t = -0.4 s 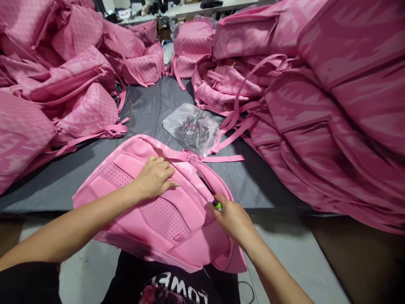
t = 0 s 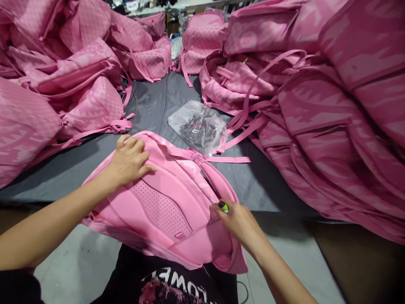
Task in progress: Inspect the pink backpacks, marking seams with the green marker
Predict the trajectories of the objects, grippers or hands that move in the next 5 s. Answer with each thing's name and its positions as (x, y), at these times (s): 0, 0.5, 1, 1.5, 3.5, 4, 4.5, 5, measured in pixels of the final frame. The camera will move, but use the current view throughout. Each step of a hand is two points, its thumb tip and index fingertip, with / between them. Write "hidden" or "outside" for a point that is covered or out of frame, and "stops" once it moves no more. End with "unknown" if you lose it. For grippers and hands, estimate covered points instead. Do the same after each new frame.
pink backpack: (168, 203) (155, 193) (149, 190) (150, 191) (135, 207) (162, 206) (166, 210) (190, 231)
green marker: (223, 207) (217, 189) (210, 178) (209, 179) hidden (200, 196) (186, 223) (197, 241)
left hand: (158, 169)/(147, 161) (183, 182)/(180, 178) (179, 180)/(178, 180) (179, 179)/(178, 179) (179, 220)/(168, 205) (175, 179)/(178, 146) (164, 184)/(175, 157) (174, 190)/(184, 153)
right hand: (214, 204)/(217, 208) (205, 182)/(202, 179) (189, 171)/(193, 176) (189, 171)/(193, 175) unknown

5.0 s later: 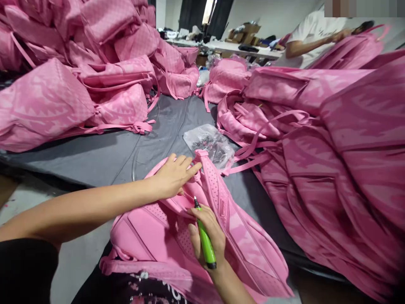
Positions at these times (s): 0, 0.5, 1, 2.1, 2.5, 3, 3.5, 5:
pink backpack: (193, 232) (190, 226) (188, 220) (193, 216) (193, 215) (192, 214) (188, 216) (189, 213)
green marker: (205, 236) (212, 224) (209, 220) (215, 208) (217, 197) (210, 201) (209, 199) (203, 196)
left hand: (184, 193)/(202, 164) (191, 191)/(207, 166) (194, 185)/(205, 167) (193, 182)/(212, 166) (192, 183)/(210, 164) (191, 181)/(209, 163) (195, 187)/(217, 170) (192, 181)/(207, 164)
right hand: (194, 224)/(192, 212) (199, 215)/(197, 199) (199, 214)/(198, 199) (202, 204)/(199, 193) (206, 194)/(201, 192) (201, 198)/(197, 194) (200, 198)/(195, 193) (195, 191)/(191, 188)

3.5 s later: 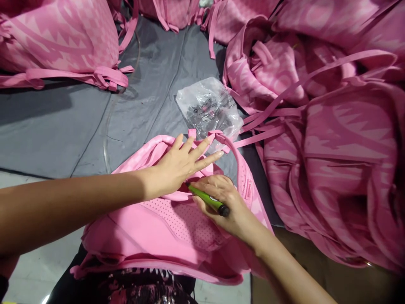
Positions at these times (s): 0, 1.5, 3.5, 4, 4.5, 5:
pink backpack: (177, 215) (179, 212) hidden (156, 222) (188, 245) (187, 231)
green marker: (208, 198) (199, 195) hidden (185, 227) (187, 224) (178, 206)
left hand: (188, 174)/(221, 152) (184, 167)/(208, 143) unknown
right hand: (195, 196)/(188, 188) (188, 187)/(184, 182) unknown

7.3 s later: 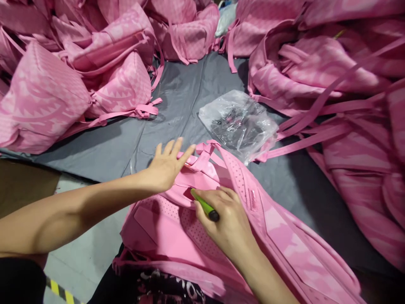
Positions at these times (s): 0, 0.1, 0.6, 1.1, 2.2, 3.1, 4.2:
pink backpack: (225, 232) (219, 233) (208, 223) (202, 225) (196, 219) (209, 221) (213, 220)
green marker: (205, 205) (206, 206) (266, 245) (210, 210) hidden (205, 177) (201, 216)
left hand: (172, 180)/(194, 147) (182, 186)/(209, 151) (191, 180)/(212, 156) (191, 177)/(212, 151) (189, 179)/(203, 144) (180, 176)/(197, 151) (166, 192)/(174, 192)
right hand: (192, 200)/(187, 192) (197, 202)/(192, 193) (234, 218)/(219, 206) (217, 214)/(201, 207) (204, 182)/(201, 152) (206, 184)/(204, 154) (208, 216)/(188, 190)

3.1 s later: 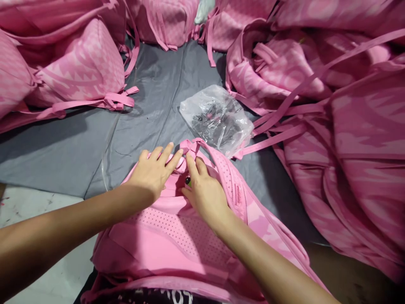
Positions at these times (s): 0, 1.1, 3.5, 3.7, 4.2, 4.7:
pink backpack: (193, 228) (197, 227) (205, 225) (214, 280) outside (187, 247)
green marker: (188, 180) (186, 226) hidden (383, 200) (328, 294) (190, 185)
black printed card: hidden hidden hidden (283, 185) (213, 240) (164, 187)
left hand: (162, 180)/(180, 152) (147, 203)/(155, 201) (148, 203)/(151, 188) (173, 219)/(176, 185) (190, 226)/(194, 225) (136, 200)/(121, 171)
right hand: (189, 187)/(187, 155) (193, 224)/(171, 197) (284, 155)/(281, 155) (323, 179)/(296, 183) (267, 269)/(247, 243) (186, 188)/(178, 187)

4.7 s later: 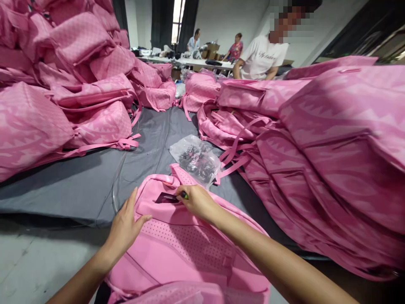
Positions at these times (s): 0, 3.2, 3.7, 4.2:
pink backpack: (101, 127) (101, 127) (104, 124) (116, 142)
left hand: (146, 212)/(135, 189) (142, 153)/(137, 138) (114, 131)/(108, 128) (92, 174)/(86, 159)

